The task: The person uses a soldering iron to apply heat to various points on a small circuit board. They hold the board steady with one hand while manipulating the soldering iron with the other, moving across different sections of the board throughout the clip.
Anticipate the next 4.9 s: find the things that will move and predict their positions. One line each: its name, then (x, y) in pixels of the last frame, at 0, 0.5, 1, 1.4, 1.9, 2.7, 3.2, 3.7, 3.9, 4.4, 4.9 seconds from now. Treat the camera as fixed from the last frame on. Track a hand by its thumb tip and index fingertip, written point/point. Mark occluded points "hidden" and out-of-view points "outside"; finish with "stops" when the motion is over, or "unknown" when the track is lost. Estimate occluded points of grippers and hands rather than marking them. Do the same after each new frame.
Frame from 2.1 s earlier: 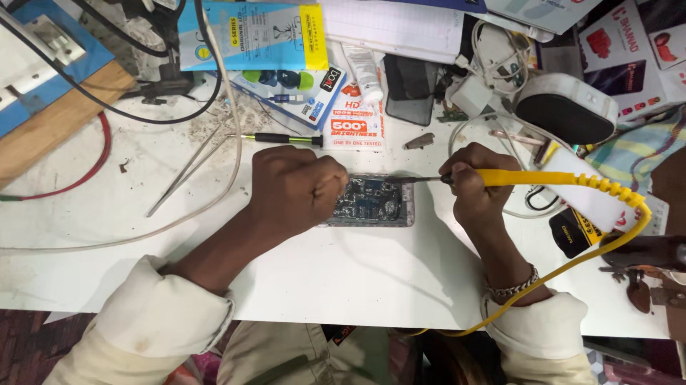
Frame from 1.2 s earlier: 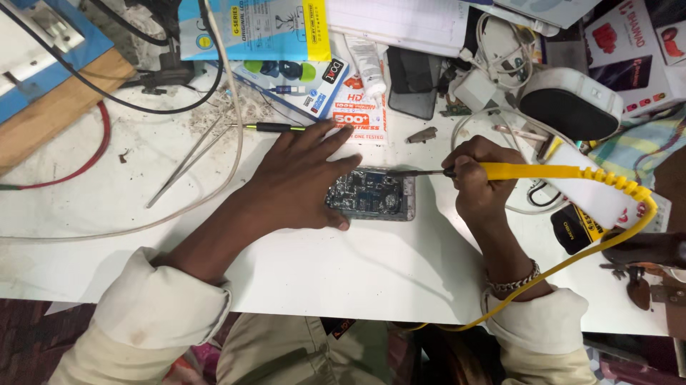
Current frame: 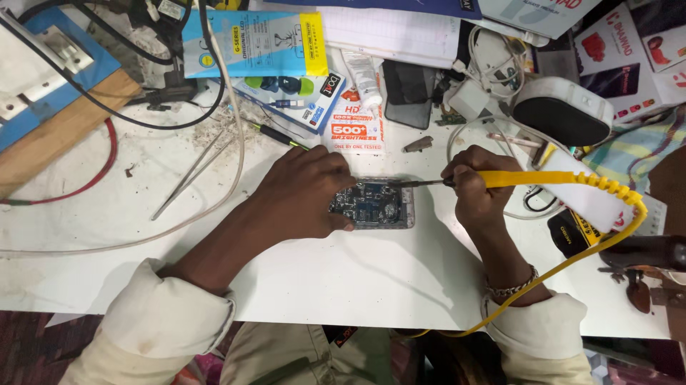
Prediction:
yellow soldering iron: (496, 179) (495, 175) (492, 178) (490, 177) (492, 171) (475, 164) (471, 164) (472, 163) (472, 167) (471, 150) (495, 135)
left hand: (345, 233)/(351, 188) (346, 230)/(354, 186) (345, 230)/(354, 187) (345, 231)/(352, 187) (346, 231)/(354, 186) (347, 229)/(354, 187) (346, 232)/(346, 205) (349, 232)/(355, 199) (348, 231)/(352, 198) (350, 229)/(354, 189) (344, 228)/(355, 189)
right hand: (465, 171)/(459, 183) (464, 168)/(457, 181) (462, 172)/(450, 180) (460, 171)/(451, 182) (462, 165)/(460, 181) (446, 161)/(434, 170) (435, 156)/(445, 128) (438, 154)/(468, 108) (451, 161)/(485, 105) (456, 155)/(484, 120) (518, 131)/(542, 106)

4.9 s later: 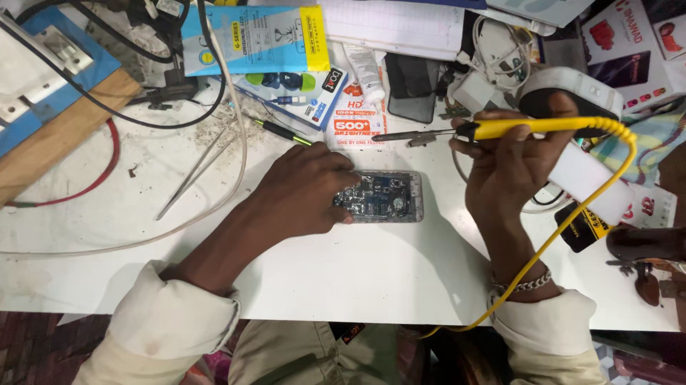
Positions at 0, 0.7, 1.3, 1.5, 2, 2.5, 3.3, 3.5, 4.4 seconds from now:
yellow soldering iron: (498, 128) (473, 139) stops
right hand: (523, 124)/(547, 98) (477, 138)/(492, 125) (471, 138)/(488, 127) (467, 139)/(482, 127) (471, 138)/(486, 126) (472, 140)/(488, 127) (467, 142)/(484, 130) (468, 143)/(483, 131) (472, 141)/(488, 128)

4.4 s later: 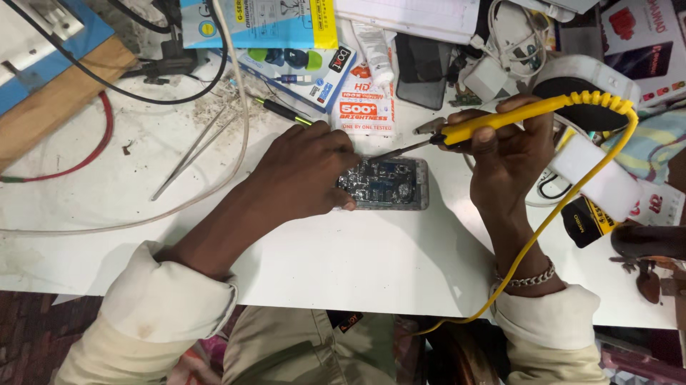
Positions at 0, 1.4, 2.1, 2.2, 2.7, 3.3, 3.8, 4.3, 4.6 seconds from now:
yellow soldering iron: (480, 125) (490, 121) (499, 117) (500, 116) (502, 117) (523, 121) stops
right hand: (485, 126)/(501, 113) (493, 120)/(505, 109) (500, 116)/(515, 103) (502, 114)/(517, 103) (509, 113)/(521, 105) (545, 109)/(547, 108) (549, 110)/(547, 107) (544, 111)/(545, 107) (541, 114)/(543, 105)

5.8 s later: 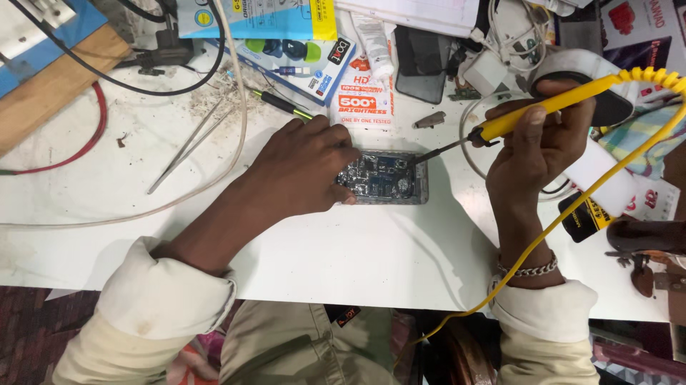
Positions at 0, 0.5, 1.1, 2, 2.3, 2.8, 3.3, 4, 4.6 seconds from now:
yellow soldering iron: (519, 117) (518, 116) (514, 112) (519, 115) (519, 114) (521, 115) (522, 114) (520, 111) (506, 112)
left hand: (348, 204)/(351, 162) (348, 204)/(353, 161) (347, 204)/(352, 162) (346, 204)/(352, 161) (346, 204)/(351, 162) (347, 204)/(353, 162) (345, 205)/(351, 162) (348, 205)/(351, 160) (260, 115)/(273, 98)
right hand: (541, 106)/(541, 97) (537, 106)/(538, 99) (537, 100)/(534, 94) (543, 107)/(538, 98) (541, 104)/(534, 97) (550, 105)/(539, 98) (545, 108)/(538, 101) (555, 97)/(542, 93) (529, 102)/(521, 96)

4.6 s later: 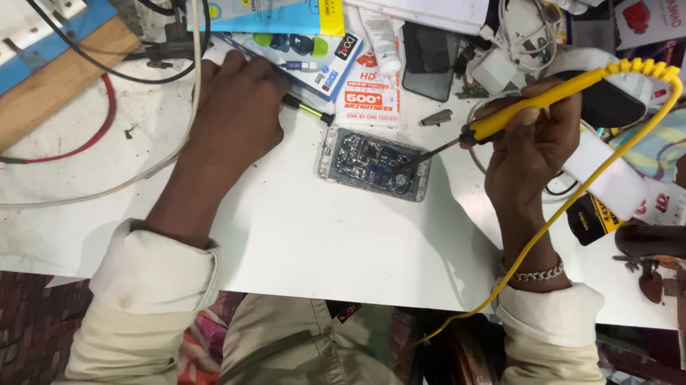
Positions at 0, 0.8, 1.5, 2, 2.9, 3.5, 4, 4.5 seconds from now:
black and green screwdriver: (292, 103) (341, 113) (330, 116) (331, 123) (330, 123) (329, 125) (332, 128) (333, 131)
left hand: (267, 114)/(280, 97) (348, 150)/(335, 139) (348, 120)/(338, 122) (348, 128)/(343, 133) (347, 131)/(338, 131) (349, 132)/(342, 133) (347, 136)/(340, 136) (353, 145)/(338, 140)

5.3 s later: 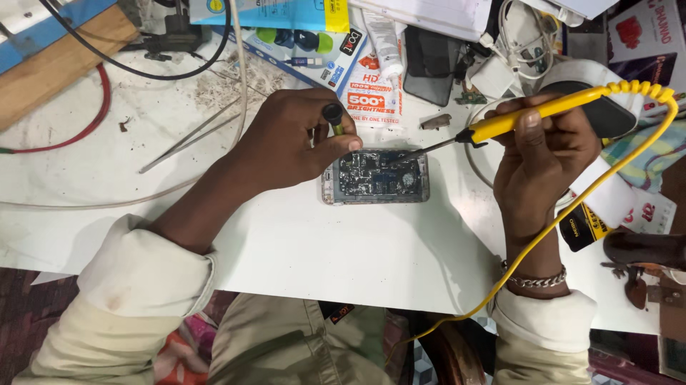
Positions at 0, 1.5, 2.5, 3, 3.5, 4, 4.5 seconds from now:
yellow soldering iron: (511, 120) (503, 119) (492, 120) (489, 124) (485, 123) (491, 123) (483, 124)
left hand: (358, 146)/(346, 138) (352, 127)/(345, 123) (355, 139)/(345, 131) (355, 141)/(345, 133) (356, 140)/(346, 133) (358, 145)/(345, 135) (357, 138)/(343, 129)
right hand: (531, 109)/(525, 107) (519, 110)/(514, 104) (507, 113)/(505, 107) (499, 118)/(501, 110) (497, 119)/(498, 112) (508, 117)/(507, 109) (498, 123)/(499, 114)

